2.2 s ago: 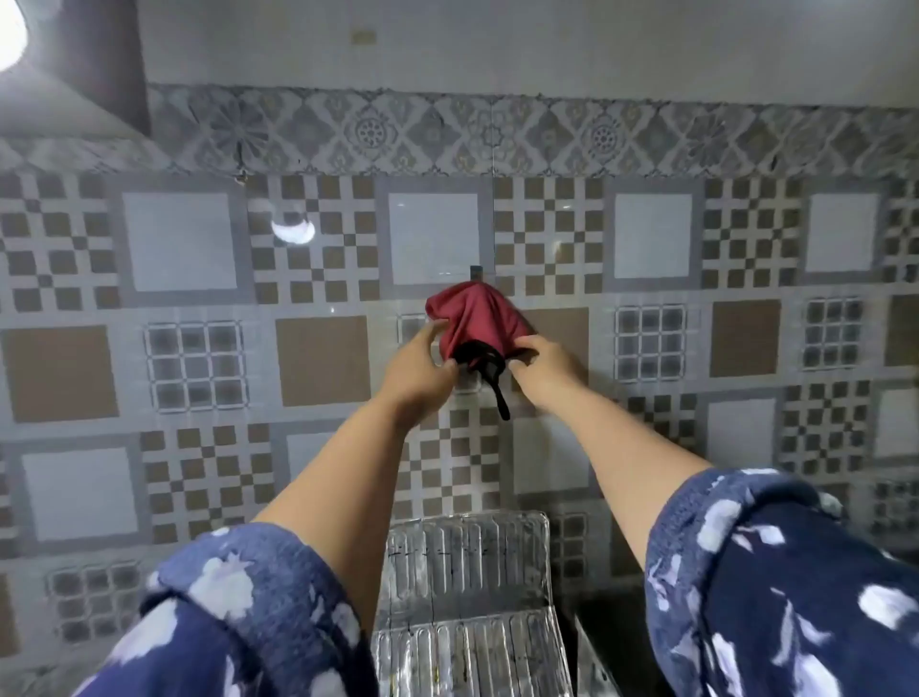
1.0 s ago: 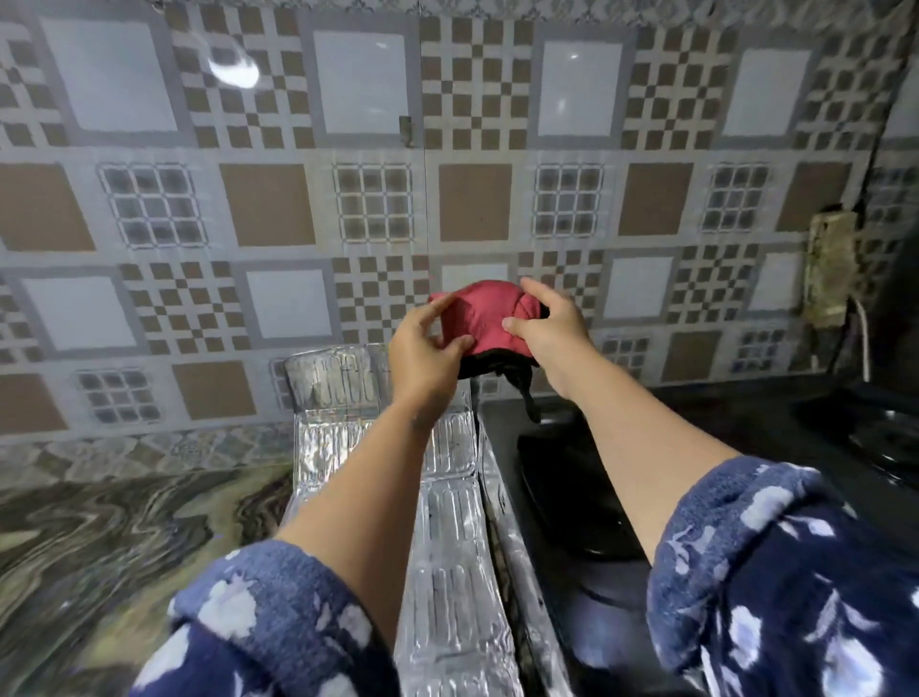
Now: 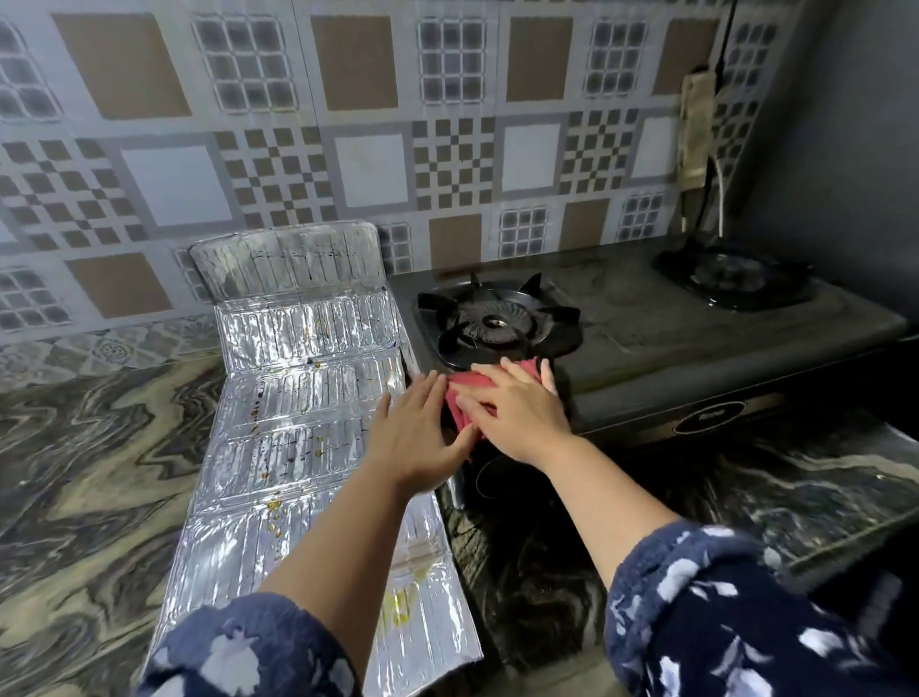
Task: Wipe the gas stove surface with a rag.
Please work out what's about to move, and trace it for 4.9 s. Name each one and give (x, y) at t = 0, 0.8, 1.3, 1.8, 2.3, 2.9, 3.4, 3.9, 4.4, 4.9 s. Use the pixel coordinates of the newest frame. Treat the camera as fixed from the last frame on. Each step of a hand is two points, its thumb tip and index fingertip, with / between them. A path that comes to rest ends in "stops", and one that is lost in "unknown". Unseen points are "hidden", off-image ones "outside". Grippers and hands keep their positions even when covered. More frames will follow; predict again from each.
red and black rag: (491, 388) (532, 385) (542, 388) (680, 346) (644, 371) (799, 323) (849, 297) (801, 321) (661, 326) (603, 288)
left hand: (477, 422)/(444, 368) (475, 419)/(447, 370) (511, 397)/(482, 363) (598, 381)/(573, 355) (609, 387)/(590, 360) (733, 344)/(707, 324) (751, 323)/(726, 305) (711, 328)/(685, 319) (612, 314)/(612, 308) (574, 287)/(567, 290)
right hand: (457, 396)/(448, 384) (516, 384)/(498, 365) (527, 392)/(507, 369) (670, 348)/(643, 329) (636, 376)/(607, 357) (791, 323)/(768, 308) (837, 297)/(832, 283) (777, 319)/(768, 303) (628, 338)/(615, 317) (572, 294)/(560, 284)

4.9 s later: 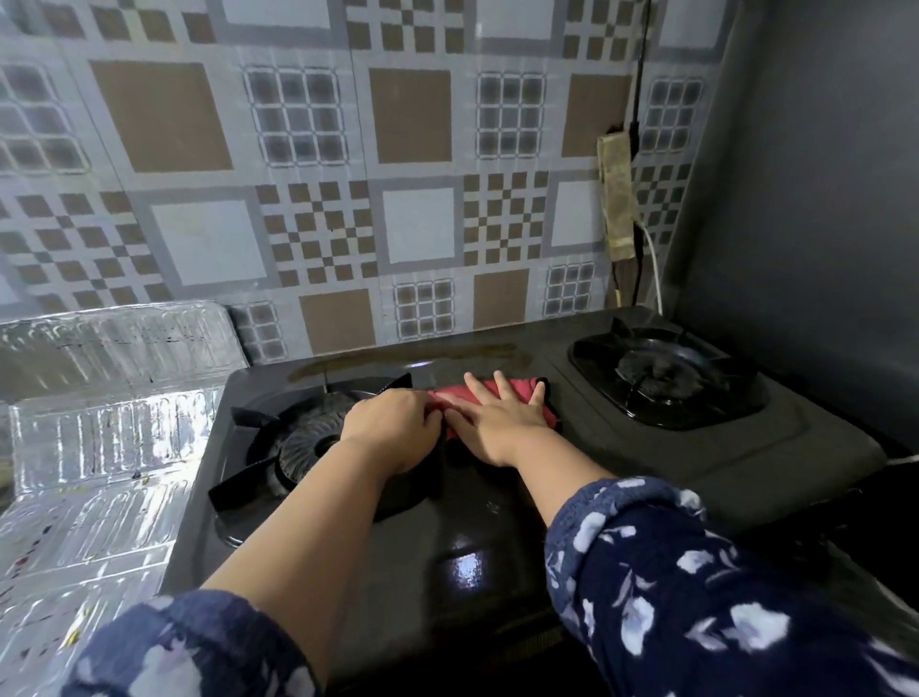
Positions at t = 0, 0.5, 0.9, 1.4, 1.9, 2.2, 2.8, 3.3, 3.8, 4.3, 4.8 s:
red and black rag: (491, 398) (473, 341) (522, 362) (549, 404) (508, 340) (540, 328) (593, 318) (468, 345) (348, 361) (273, 376) (394, 352)
left hand: (437, 405)/(438, 403) (433, 385)/(417, 401) (443, 387)/(426, 400) (493, 383)/(481, 388) (498, 347)/(492, 345) (528, 336)/(522, 324) (513, 345)/(503, 328) (442, 376)/(440, 377) (303, 399)/(279, 401) (306, 404)/(278, 413) (312, 407)/(278, 425)
right hand: (445, 409)/(441, 389) (445, 339)/(443, 328) (493, 366)/(496, 346) (532, 427)/(526, 395) (506, 359)/(490, 338) (550, 338)/(533, 317) (593, 319)/(593, 306) (456, 364)/(455, 335) (351, 377)/(335, 356) (274, 385)/(261, 361) (393, 364)/(386, 345)

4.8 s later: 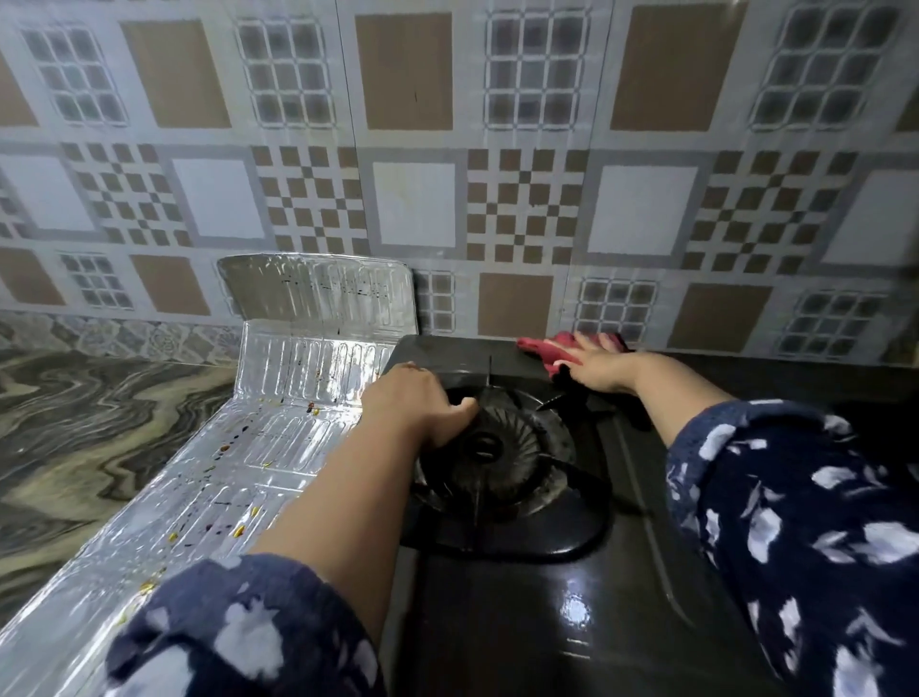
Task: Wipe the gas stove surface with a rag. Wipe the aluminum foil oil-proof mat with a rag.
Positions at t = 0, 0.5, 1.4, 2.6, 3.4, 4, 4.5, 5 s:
red and black rag: (564, 351) (661, 480) (551, 367) (411, 315) outside outside outside outside
left hand: (469, 392)/(431, 400) (449, 430)/(433, 395) (390, 410)/(388, 429) (376, 412)/(377, 387) outside outside outside outside
right hand: (561, 365)/(556, 341) (632, 500)/(635, 452) (547, 367)/(548, 363) (380, 297)/(383, 294) outside outside outside outside

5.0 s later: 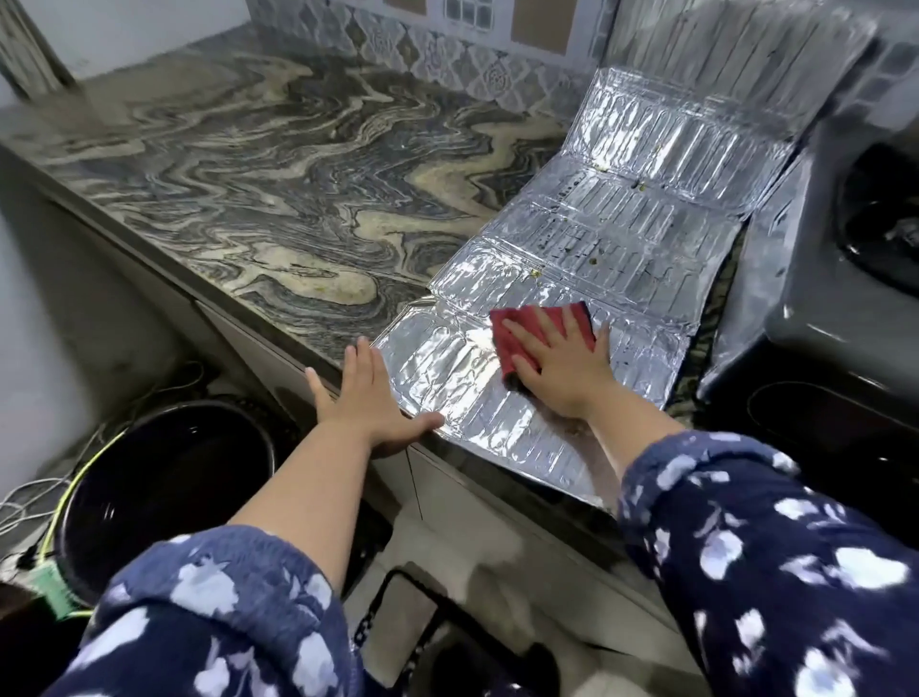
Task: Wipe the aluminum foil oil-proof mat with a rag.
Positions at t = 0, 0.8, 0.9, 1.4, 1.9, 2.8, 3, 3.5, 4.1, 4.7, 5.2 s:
red and black rag: (537, 335) (566, 424) (589, 407) (558, 381) (576, 370) (524, 284) (510, 266) (590, 289) (646, 302) (574, 265) (543, 252)
aluminum foil oil-proof mat: (610, 237) (610, 237) (610, 237) (610, 237) (603, 246) (610, 255) (606, 254) (608, 251) (595, 245) (603, 248) (607, 261)
left hand: (444, 417)/(372, 344) (482, 408)/(443, 309) (484, 412)/(442, 310) (488, 396)/(449, 312) (487, 395)/(440, 315) (463, 329)/(471, 248) (462, 332)/(472, 248) (472, 326)/(472, 251) (512, 293)/(495, 241) (510, 287)/(500, 240) (507, 270)/(491, 213)
right hand: (513, 352)/(507, 316) (547, 463)/(522, 413) (565, 436)/(547, 389) (525, 404)/(511, 364) (538, 395)/(528, 353) (488, 303)/(489, 271) (478, 275)/(478, 245) (587, 298)/(589, 279) (614, 298)/(649, 276) (545, 276)/(554, 247) (518, 262)/(519, 238)

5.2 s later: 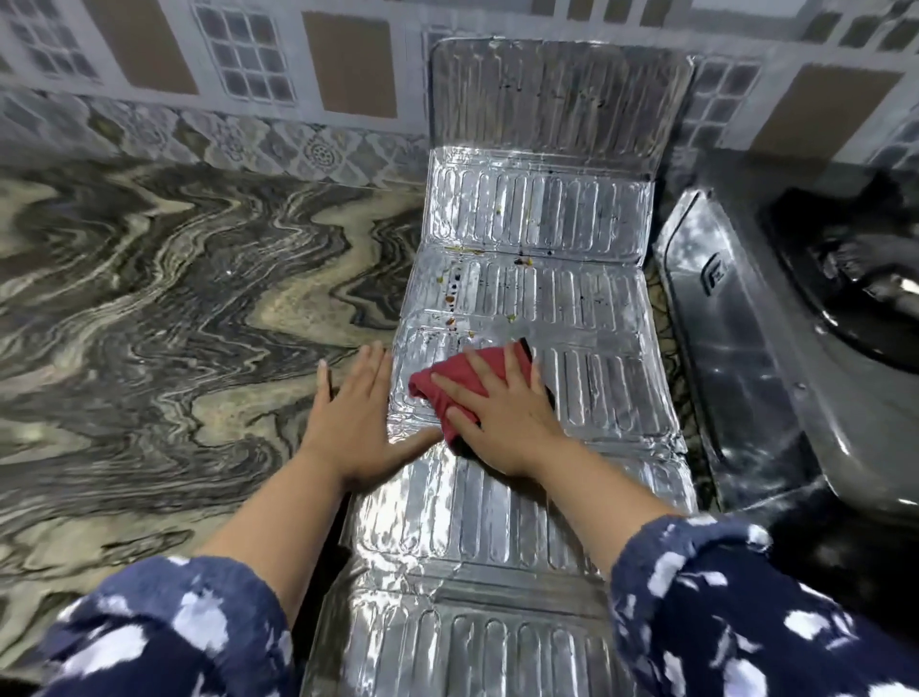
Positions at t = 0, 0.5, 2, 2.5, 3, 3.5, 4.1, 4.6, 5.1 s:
red and black rag: (471, 379) (517, 308) (540, 282) (515, 338) (453, 284) (480, 298) (503, 333) (537, 324) (448, 273)
aluminum foil oil-proof mat: (527, 335) (525, 339) (528, 346) (531, 369) (516, 366) (517, 399) (517, 440) (507, 438) (502, 440)
left hand: (440, 426)/(386, 344) (438, 429)/(385, 345) (455, 376)/(430, 319) (444, 384)/(420, 323) (440, 369)/(404, 306) (433, 398)/(399, 329) (449, 376)/(421, 324) (456, 361)/(421, 299) (451, 355)/(415, 295)
right hand: (446, 405)/(434, 367) (492, 313)/(498, 285) (510, 292)/(524, 263) (495, 357)/(491, 318) (421, 295)/(415, 271) (456, 303)/(458, 274) (486, 340)/(482, 310) (508, 324)/(514, 288) (412, 287)/(414, 262)

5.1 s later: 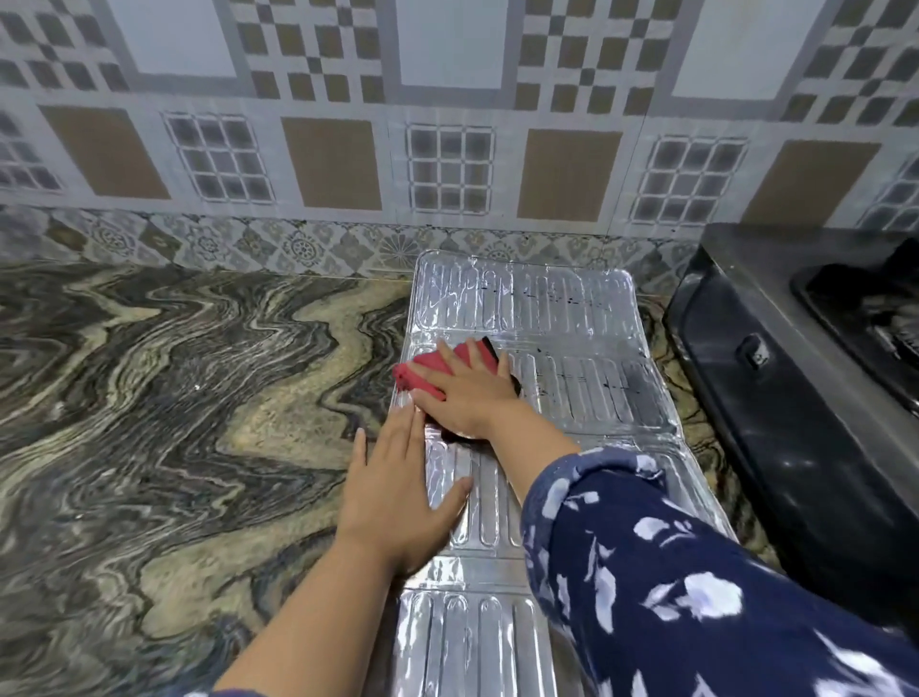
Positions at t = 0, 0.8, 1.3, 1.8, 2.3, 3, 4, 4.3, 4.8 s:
red and black rag: (449, 366) (470, 368) (608, 381) (601, 419) (587, 340) (490, 340) (522, 381) (543, 444) (572, 480)
aluminum foil oil-proof mat: (538, 575) (542, 571) (533, 579) (544, 630) (546, 617) (508, 596) (543, 628) (542, 623) (531, 634)
left hand: (466, 471)/(416, 398) (469, 473)/(418, 399) (473, 482)/(418, 404) (528, 457)/(464, 387) (525, 463)/(477, 391) (522, 461)/(476, 387) (522, 463)/(473, 391) (513, 438)/(472, 394) (521, 436)/(566, 420)
right hand: (412, 387)/(410, 356) (448, 376)/(439, 351) (583, 388)/(582, 356) (592, 417)/(598, 378) (568, 343)/(567, 321) (476, 352)/(463, 330) (510, 391)/(494, 368) (577, 414)/(540, 377) (599, 458)/(565, 443)

